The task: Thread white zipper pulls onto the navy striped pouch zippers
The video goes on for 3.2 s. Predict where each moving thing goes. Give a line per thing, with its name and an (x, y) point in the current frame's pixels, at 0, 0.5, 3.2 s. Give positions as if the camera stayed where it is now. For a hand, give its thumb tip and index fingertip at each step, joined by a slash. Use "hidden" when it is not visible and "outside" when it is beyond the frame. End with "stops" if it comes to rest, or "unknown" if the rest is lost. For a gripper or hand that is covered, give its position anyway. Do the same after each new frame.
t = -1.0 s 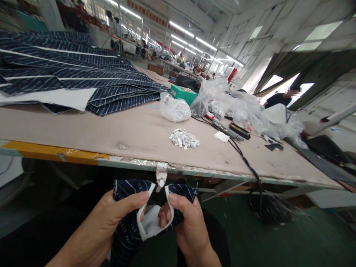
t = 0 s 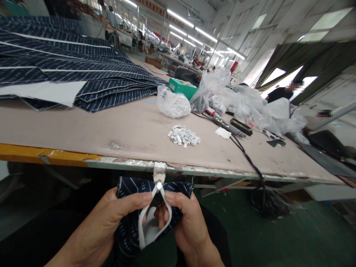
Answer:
navy striped zippered pouch: (139, 215) (140, 214) outside

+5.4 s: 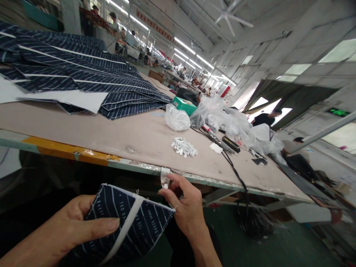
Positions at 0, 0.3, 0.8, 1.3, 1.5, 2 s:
navy striped zippered pouch: (127, 226) (149, 232) (149, 230) (150, 216) (148, 217) (148, 212)
left hand: (118, 221)/(119, 221) (147, 226)/(146, 225) (166, 205)/(156, 218) (159, 202)/(156, 209) (160, 195)/(158, 206) (166, 191)/(162, 206)
right hand: (163, 190)/(165, 182) (162, 228)/(163, 203) (163, 226)/(157, 230) (166, 223)/(165, 222) (177, 204)/(171, 216) (172, 196)/(172, 216)

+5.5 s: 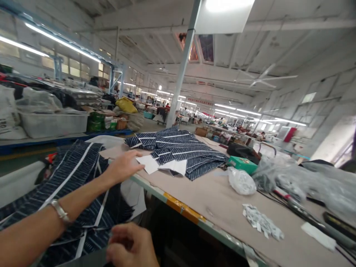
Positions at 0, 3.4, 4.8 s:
navy striped zippered pouch: (151, 161) hidden outside
right hand: (103, 250)/(112, 229) outside/(259, 266) outside

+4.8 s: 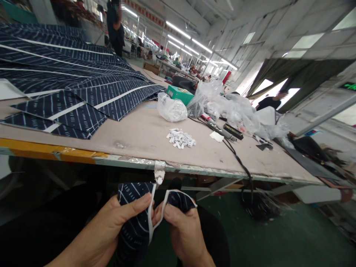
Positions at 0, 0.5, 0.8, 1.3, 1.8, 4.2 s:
navy striped zippered pouch: (142, 219) (140, 213) (141, 212) (143, 208) (145, 203) (151, 238)
left hand: (155, 193)/(153, 207) (157, 189)/(156, 207) (159, 186)/(156, 205) (160, 184)/(156, 201) (161, 184)/(154, 201) (167, 226)/(159, 212)
right hand: (162, 209)/(160, 217) (166, 191)/(165, 211) (164, 190)/(165, 211) (164, 186)/(164, 206) (164, 181)/(162, 203) unknown

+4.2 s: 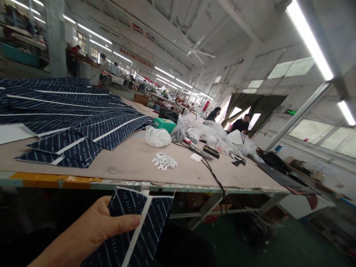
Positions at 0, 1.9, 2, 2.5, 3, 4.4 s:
navy striped zippered pouch: (138, 228) (102, 231) (99, 232) (99, 241) (121, 237) (125, 231)
white zipper pull: hidden (153, 206) (145, 212) (143, 198) stops
left hand: (148, 218)/(144, 213) (106, 222)/(101, 224) (106, 226)/(102, 224) (104, 234)/(105, 233) (126, 230)/(125, 236) unknown

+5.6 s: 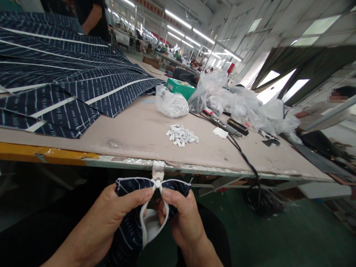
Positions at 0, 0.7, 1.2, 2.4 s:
navy striped zippered pouch: (139, 217) (141, 216) (141, 216) (152, 211)
left hand: (159, 188)/(159, 191) (159, 190)/(155, 202) (160, 195)/(154, 205) (157, 202)/(150, 214)
right hand: (163, 191)/(166, 208) (161, 191)/(163, 211) (161, 191)/(162, 208) (166, 197)/(161, 197)

